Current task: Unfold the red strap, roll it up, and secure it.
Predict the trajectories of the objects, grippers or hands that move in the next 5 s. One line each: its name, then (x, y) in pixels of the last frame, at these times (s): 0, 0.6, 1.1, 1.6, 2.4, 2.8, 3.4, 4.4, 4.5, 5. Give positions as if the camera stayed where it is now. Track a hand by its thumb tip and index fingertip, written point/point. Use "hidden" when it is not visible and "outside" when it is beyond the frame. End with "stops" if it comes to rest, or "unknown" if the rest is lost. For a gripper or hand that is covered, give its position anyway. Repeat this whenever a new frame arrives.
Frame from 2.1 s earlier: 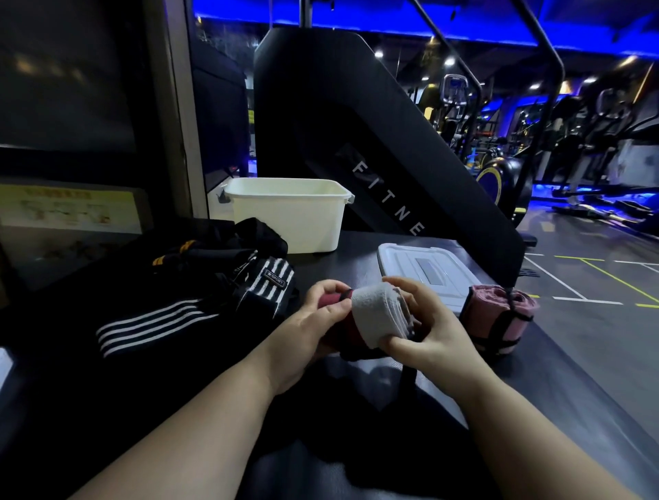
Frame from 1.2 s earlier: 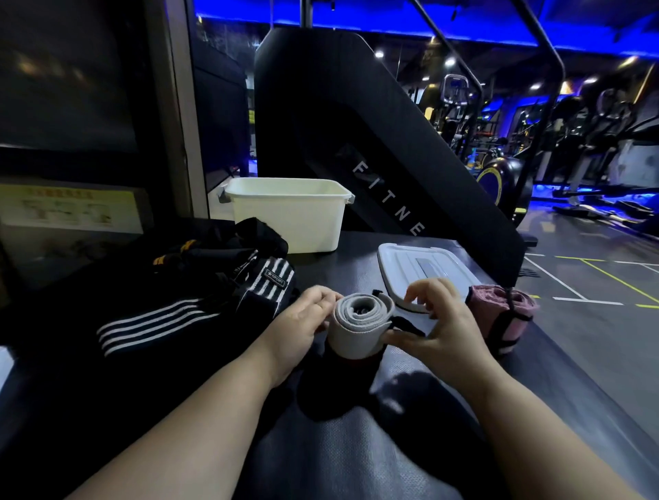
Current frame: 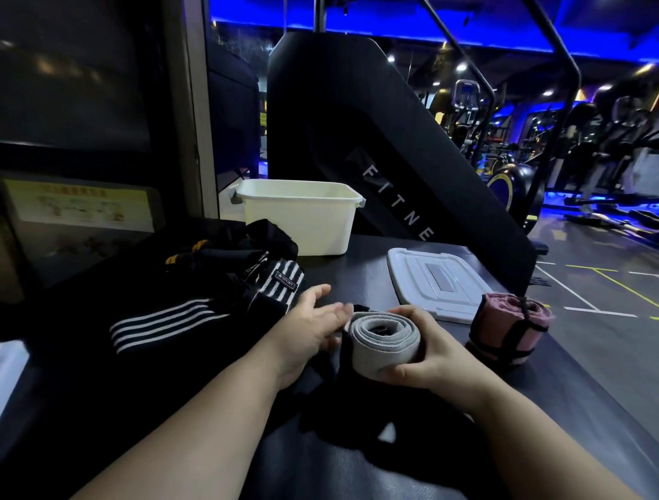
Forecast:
red and grey wrist strap: (379, 353) (389, 359) (389, 357) (390, 352) (393, 338) (391, 331) (385, 355) (384, 336) stops
left hand: (350, 302)/(336, 285) (345, 326)/(345, 321) (332, 325)/(339, 324) (331, 325)/(332, 322) (358, 322)/(353, 326) (364, 323)/(368, 321) (365, 325)/(364, 334) (370, 345)/(361, 334) (369, 345)/(361, 332) (377, 347)/(360, 329)
right hand: (383, 382)/(382, 321) (402, 389)/(388, 329) (403, 387)/(382, 324) (399, 380)/(385, 322) (379, 362)/(404, 318) (370, 355)/(395, 305) (387, 406)/(374, 323) (382, 367)/(384, 309) (388, 366)/(386, 303) (379, 357)/(388, 307)

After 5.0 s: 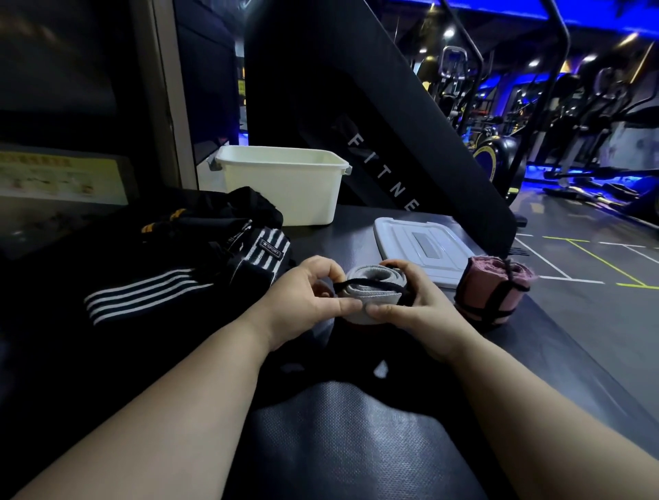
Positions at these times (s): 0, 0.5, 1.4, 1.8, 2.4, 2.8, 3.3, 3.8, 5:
red and grey wrist strap: (373, 296) (369, 294) (369, 286) (373, 285) (367, 288) (367, 293) (385, 310) (506, 337) (512, 313)
left hand: (366, 308)/(349, 291) (356, 297)/(343, 286) (352, 290)/(346, 281) (359, 297)/(356, 295) (351, 289)/(324, 268) (359, 305)/(359, 270) (373, 315)/(364, 286) (492, 367)/(486, 322) (512, 338)/(498, 298)
right hand: (368, 319)/(377, 271) (367, 302)/(376, 267) (364, 294)/(382, 263) (372, 291)/(385, 260) (372, 305)/(382, 266) (371, 312)/(376, 275) (389, 345)/(396, 291) (514, 385)/(536, 313) (523, 345)/(547, 295)

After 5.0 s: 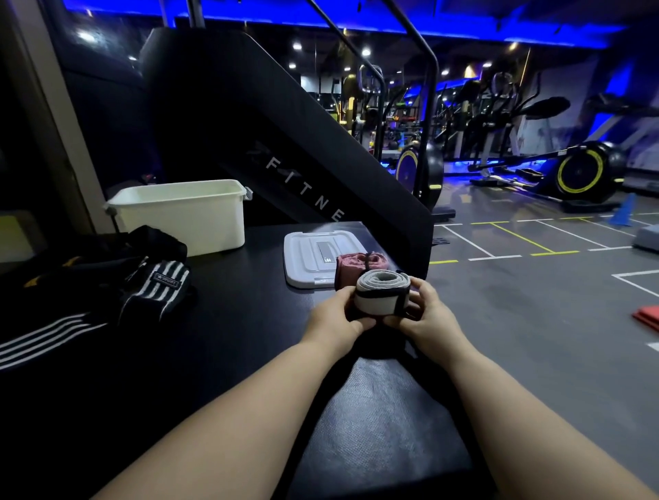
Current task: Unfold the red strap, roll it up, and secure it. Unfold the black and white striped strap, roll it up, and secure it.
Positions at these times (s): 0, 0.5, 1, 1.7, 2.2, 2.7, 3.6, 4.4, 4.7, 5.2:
black and white striped strap: (158, 291) (158, 291) (158, 291) (175, 298) (193, 302) (196, 309) (239, 322) (226, 342) (230, 348) (232, 337)
left hand: (371, 320)/(362, 289) (331, 316)/(329, 317) (168, 300)/(160, 307) (148, 307)/(147, 297) (166, 315)/(169, 294) (165, 313)/(169, 311) (195, 336)/(203, 314) (208, 341)/(190, 330) (206, 333)/(217, 324) (185, 318)/(199, 311)
right hand: (384, 324)/(400, 279) (368, 302)/(385, 298) (210, 299)/(215, 302) (159, 326)/(170, 301) (190, 294)/(201, 299) (163, 313)/(196, 283) (256, 310)/(257, 301) (227, 336)/(246, 315) (202, 343)/(236, 315) (232, 331)/(235, 319)

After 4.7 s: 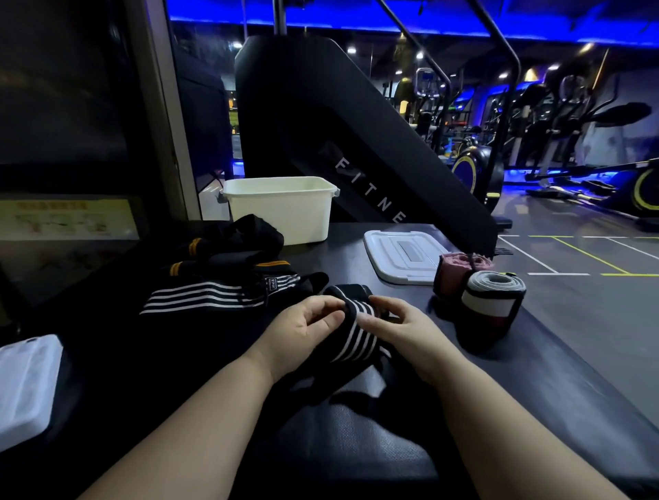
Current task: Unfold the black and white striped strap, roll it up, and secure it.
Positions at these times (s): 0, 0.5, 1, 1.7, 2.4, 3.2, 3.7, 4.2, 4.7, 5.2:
black and white striped strap: (353, 330) (356, 320) (368, 307) (351, 323) (338, 347) (335, 351) (364, 338) (354, 347) (348, 349) (349, 351)
left hand: (341, 313)/(350, 306) (330, 296)/(343, 292) (345, 312)/(343, 292) (330, 317)/(330, 308) (333, 326)/(328, 321) (337, 328)/(328, 325) (352, 318)/(331, 338) (347, 302)/(339, 330) (343, 317)/(335, 333) (347, 335)/(338, 322)
right hand: (349, 320)/(361, 300) (362, 314)/(363, 303) (386, 302)/(380, 301) (376, 293)/(381, 296) (358, 314)/(365, 325) (350, 352)/(359, 321) (379, 310)/(388, 298) (361, 326)/(361, 315) (364, 327)/(358, 310) (368, 315)/(378, 301)

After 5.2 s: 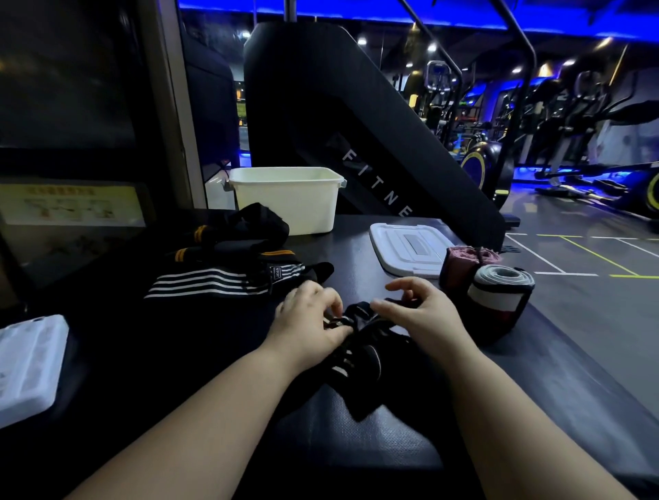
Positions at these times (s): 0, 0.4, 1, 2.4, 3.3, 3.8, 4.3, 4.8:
black and white striped strap: (352, 340) (365, 352) (401, 363) (360, 373) (383, 371) (370, 367) stops
left hand: (351, 324)/(342, 311) (339, 334)/(339, 312) (423, 357)/(409, 336) (503, 385)/(482, 376) (493, 390)/(490, 353) (477, 387)/(472, 351) stops
right hand: (372, 305)/(383, 291) (391, 334)/(401, 309) (453, 374)/(459, 342) (510, 385)/(528, 394) (590, 390)/(607, 392) (517, 389)/(510, 384) (533, 389)/(544, 380) (577, 392)/(552, 383)

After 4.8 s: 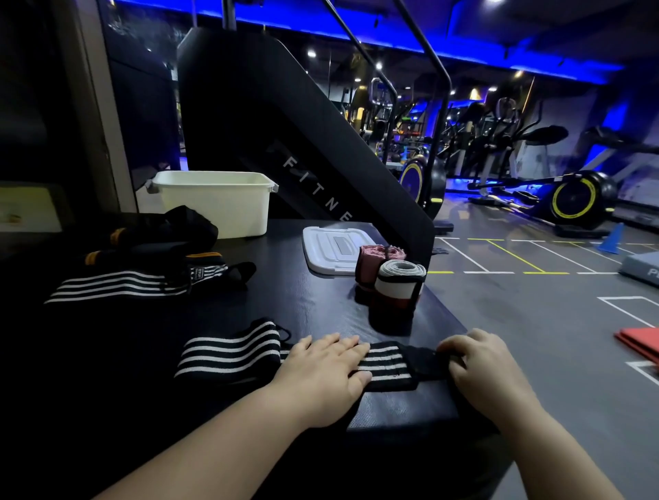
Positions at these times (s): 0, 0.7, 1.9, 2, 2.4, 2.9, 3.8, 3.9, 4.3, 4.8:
black and white striped strap: (293, 360) (288, 356) (260, 366) (257, 369) (239, 367) (219, 373) (203, 386) stops
black and white striped strap: (142, 283) (142, 283) (142, 283) (142, 283) (142, 283) (142, 283) (144, 285) (148, 285) (145, 285) (163, 285)
left hand: (368, 367)/(368, 335) (365, 362)/(367, 336) (234, 358)/(217, 338) (226, 350)/(213, 337) (190, 340)/(182, 342) (169, 346)/(156, 345) (195, 285)/(190, 263) (195, 285)/(190, 263) (195, 285)/(190, 264) (179, 289)/(196, 267)
right hand: (452, 362)/(434, 356) (372, 350)/(363, 338) (278, 352)/(295, 335) (280, 348)/(294, 336) (281, 345)/(286, 329) (237, 373)/(244, 333) (231, 274)/(237, 252) (228, 278)/(235, 267) (237, 274)/(242, 273) (245, 277)/(242, 269)

